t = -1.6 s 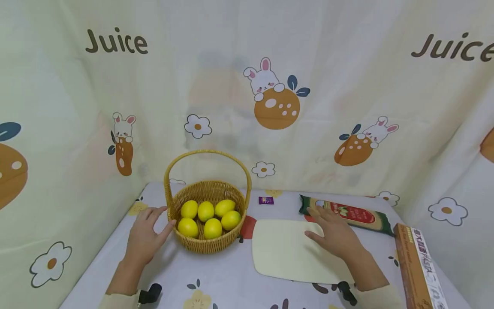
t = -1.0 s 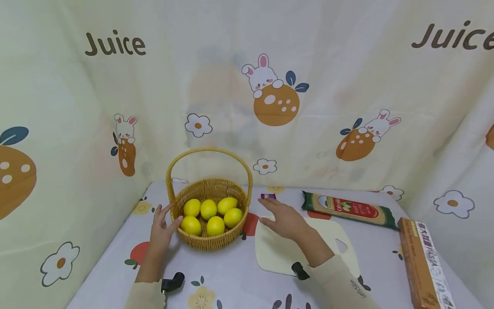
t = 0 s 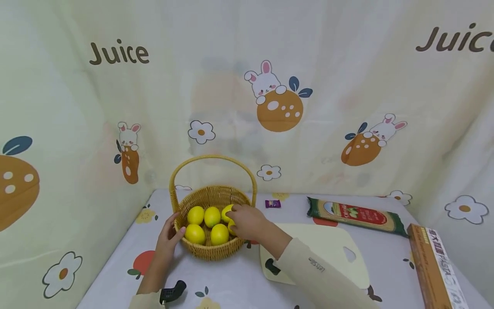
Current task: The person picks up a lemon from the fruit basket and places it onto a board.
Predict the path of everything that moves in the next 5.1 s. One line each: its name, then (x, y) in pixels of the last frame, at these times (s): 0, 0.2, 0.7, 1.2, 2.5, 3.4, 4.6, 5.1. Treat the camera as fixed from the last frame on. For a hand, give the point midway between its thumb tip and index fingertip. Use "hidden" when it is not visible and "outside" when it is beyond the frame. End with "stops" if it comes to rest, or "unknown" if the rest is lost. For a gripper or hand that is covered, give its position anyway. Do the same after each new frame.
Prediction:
yellow lemon: (232, 227) (231, 226) (232, 227) (231, 221) (273, 222) (279, 226) stops
right hand: (238, 219) (237, 220) (239, 222) (242, 218) (281, 219) (283, 223) (234, 223) (222, 225)

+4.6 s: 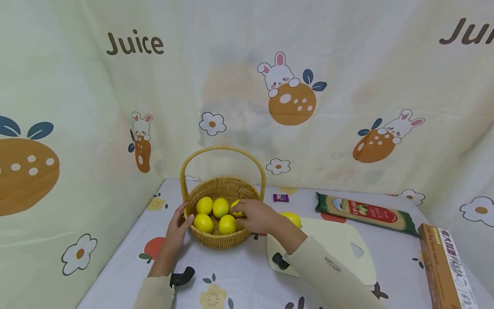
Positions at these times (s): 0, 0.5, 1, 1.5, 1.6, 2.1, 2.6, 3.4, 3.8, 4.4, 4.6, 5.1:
yellow lemon: (227, 225) (224, 226) (224, 224) (226, 213) (228, 210) (250, 208) (286, 208) (316, 218) stops
right hand: (243, 215) (230, 217) (231, 221) (233, 209) (235, 207) (257, 206) (291, 206) (321, 216) stops

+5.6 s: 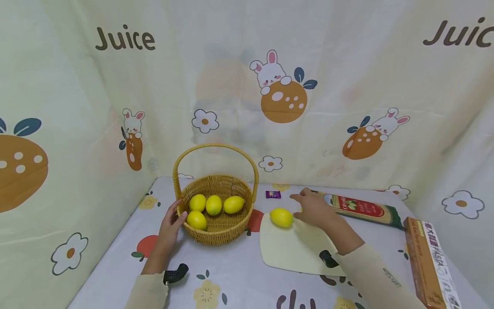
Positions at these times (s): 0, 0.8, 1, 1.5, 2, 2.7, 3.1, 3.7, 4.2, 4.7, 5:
yellow lemon: (196, 221) (196, 221) (196, 221) (196, 221) (195, 221) (211, 213) (230, 210) (280, 207) (308, 210) (330, 215) (342, 218)
right hand: (298, 206) (242, 207) (230, 210) (206, 212) (204, 217) (219, 209) (237, 208) (284, 206) (312, 209) (332, 215) (344, 219)

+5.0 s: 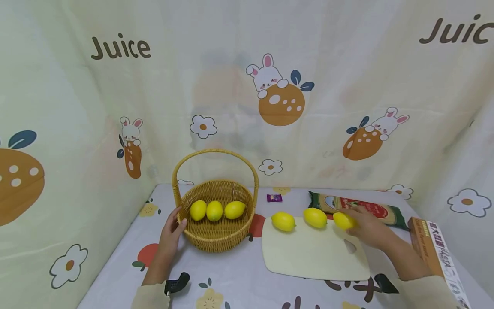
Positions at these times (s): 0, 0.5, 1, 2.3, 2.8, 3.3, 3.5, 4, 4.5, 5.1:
yellow lemon: (344, 221) (348, 225) (348, 224) (348, 225) (352, 228) stops
right hand: (346, 221) (350, 224) (350, 223) (349, 223) (350, 217) (311, 212) (288, 214) (242, 215) (230, 212) (232, 211)

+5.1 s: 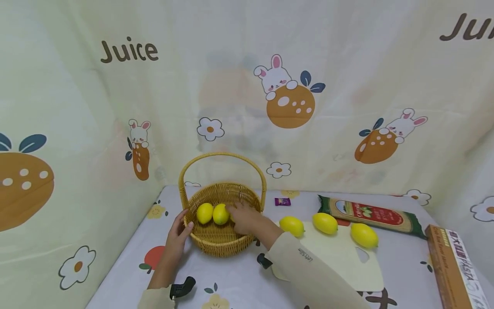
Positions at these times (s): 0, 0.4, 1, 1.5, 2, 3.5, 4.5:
yellow lemon: (235, 218) (234, 220) (236, 217) (253, 226) (274, 249) (284, 255) hidden
right hand: (239, 214) (241, 212) (242, 214) (257, 225) (278, 246) (282, 246) (228, 219)

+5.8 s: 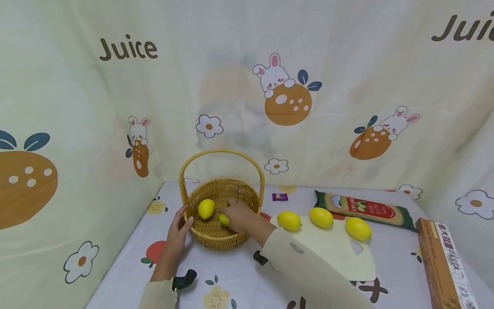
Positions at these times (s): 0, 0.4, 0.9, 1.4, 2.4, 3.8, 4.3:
yellow lemon: (224, 220) (226, 218) (239, 218) (260, 222) (304, 238) (322, 255) (322, 254)
right hand: (231, 213) (233, 214) (245, 216) (263, 221) (305, 237) (324, 253) (324, 254)

